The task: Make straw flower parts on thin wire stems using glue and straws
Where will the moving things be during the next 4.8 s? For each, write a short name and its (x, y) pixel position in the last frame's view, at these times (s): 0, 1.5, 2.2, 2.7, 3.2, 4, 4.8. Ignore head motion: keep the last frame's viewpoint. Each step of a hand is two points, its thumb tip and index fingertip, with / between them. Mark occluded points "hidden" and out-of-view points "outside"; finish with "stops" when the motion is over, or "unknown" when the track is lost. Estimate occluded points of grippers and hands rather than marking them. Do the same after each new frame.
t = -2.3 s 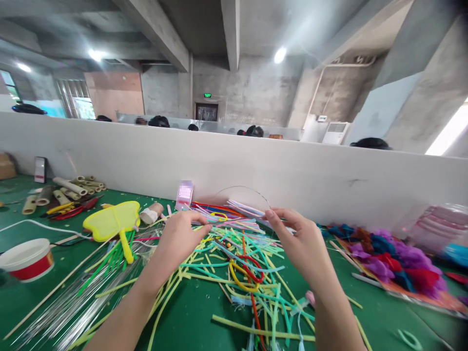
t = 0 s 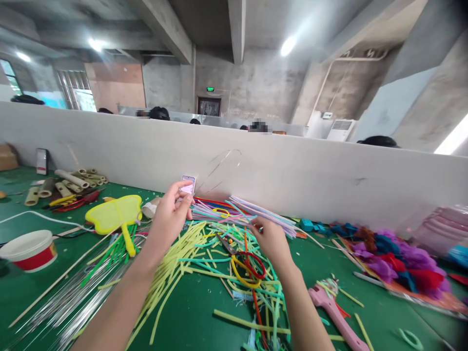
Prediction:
thin silver wire: (223, 161) (228, 287) stops
bright red multicolored straw bundle: (217, 205) (217, 205) (217, 205) (217, 205) (225, 202) (228, 182) (289, 174)
left hand: (193, 194)/(192, 184) (197, 212)/(198, 213) (210, 223)/(213, 214) (211, 208)/(211, 203) (213, 206)/(213, 200) (203, 195)/(205, 186) (238, 202)/(244, 198)
right hand: (251, 225)/(249, 226) (242, 230)/(239, 225) (248, 239)/(250, 241) (245, 229)/(245, 231) (246, 229)/(245, 229) (238, 197)/(243, 195) (244, 198)/(247, 190)

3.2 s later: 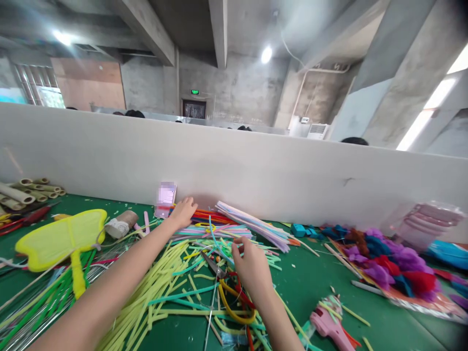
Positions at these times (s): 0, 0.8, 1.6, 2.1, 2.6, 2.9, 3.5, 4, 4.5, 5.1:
bright red multicolored straw bundle: (206, 216) (206, 194) hidden hidden (304, 230) (329, 216) (311, 215) (254, 235) (240, 249) (234, 233)
pastel straw bundle: (253, 224) (253, 224) (253, 224) (253, 224) (253, 224) (253, 224) (249, 254) (234, 251) (233, 266) (224, 260)
left hand: (196, 216)/(196, 208) (184, 205)/(185, 193) (223, 215)/(231, 208) (231, 229)/(237, 229) (206, 214)/(201, 206) (177, 236)/(180, 224) (212, 256)/(214, 237) (207, 216)/(206, 220) (223, 226)/(221, 230) (205, 212)/(205, 214)
right hand: (235, 244)/(233, 243) (225, 206)/(230, 202) (231, 209)/(234, 198) (217, 225)/(221, 209) (243, 214)/(247, 213) (278, 209)/(287, 204) (269, 208)/(275, 207) (250, 223)/(245, 207) (240, 234)/(228, 221) (240, 228)/(229, 195)

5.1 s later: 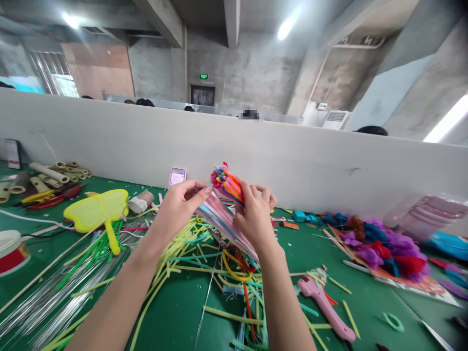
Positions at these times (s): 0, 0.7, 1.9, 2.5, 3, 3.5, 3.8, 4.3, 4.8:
bright red multicolored straw bundle: (231, 186) (225, 194) (214, 200) (210, 211) (209, 214) (200, 189) (227, 186) (235, 208) (251, 211)
pastel straw bundle: (227, 224) (225, 228) (231, 249) (231, 249) (231, 249) (231, 249) (231, 249) (217, 238) (213, 202)
left hand: (213, 188)/(213, 191) (212, 188)/(209, 192) (221, 196)/(224, 192) (216, 192)/(218, 206) (216, 193)/(221, 205) (190, 175)/(195, 167) (199, 221)/(201, 218) (217, 242)/(220, 241) (210, 211)/(210, 204)
right hand: (242, 206)/(233, 178) (235, 214)/(222, 184) (241, 180)/(239, 168) (249, 177)/(239, 173) (252, 182)/(239, 177) (205, 209)/(205, 202) (241, 201)/(242, 189) (248, 209)/(244, 209) (266, 188)/(260, 182)

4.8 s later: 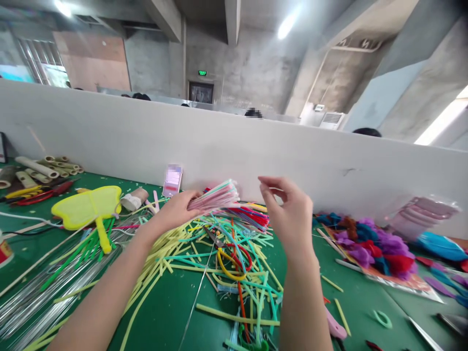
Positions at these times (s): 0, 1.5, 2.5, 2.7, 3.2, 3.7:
pastel straw bundle: (208, 200) hidden (216, 182) (215, 181) (213, 181) (205, 184)
right hand: (263, 186)/(257, 180) (195, 202)/(191, 195) (300, 172)/(290, 173) (303, 171)/(293, 173) (308, 172)/(297, 176) (339, 177)/(325, 167)

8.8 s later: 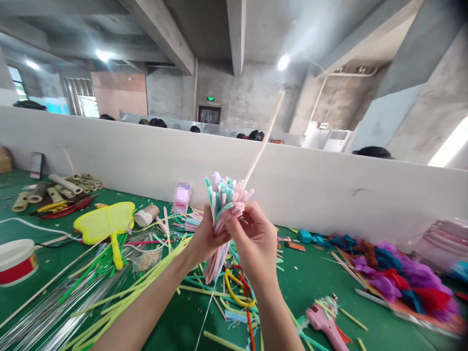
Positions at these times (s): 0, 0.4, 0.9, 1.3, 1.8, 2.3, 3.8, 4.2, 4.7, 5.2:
pastel straw bundle: (222, 219) (225, 221) (224, 223) (228, 216) (228, 217) (225, 220) (186, 211) (198, 224) (207, 234) (189, 229)
small bunch of pink straws: hidden hidden hidden hidden hidden hidden (350, 224) (240, 246) (224, 249) (309, 237)
right hand: (225, 213)/(226, 213) (231, 212)/(232, 215) (238, 209)/(238, 211) (239, 209)/(243, 210) (238, 207)/(239, 214) (233, 207)/(231, 215) (378, 206)/(387, 225) (265, 198)/(258, 206) (243, 203)/(235, 213) (332, 203)/(337, 211)

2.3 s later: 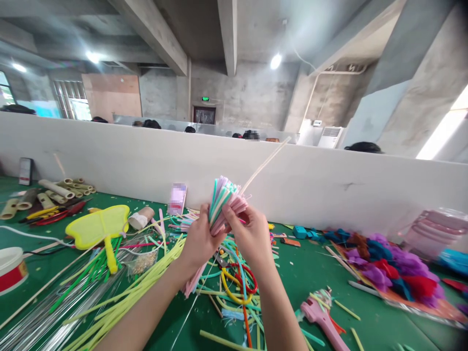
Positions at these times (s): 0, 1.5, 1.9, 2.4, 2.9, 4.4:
pastel straw bundle: (218, 218) (180, 212) (190, 224) (200, 234) (182, 229) (201, 218)
small bunch of pink straws: hidden (336, 216) (232, 243) (216, 248) (299, 231) (258, 219)
left hand: (226, 227)/(217, 209) (190, 209)/(186, 200) (217, 221)/(211, 211) (220, 226)/(221, 210) (202, 209)/(197, 209) (203, 212)/(203, 215)
right hand: (225, 205)/(224, 213) (361, 198)/(370, 216) (255, 195)/(249, 204) (234, 201)/(227, 211) (319, 197)/(325, 205) (217, 219)/(220, 214)

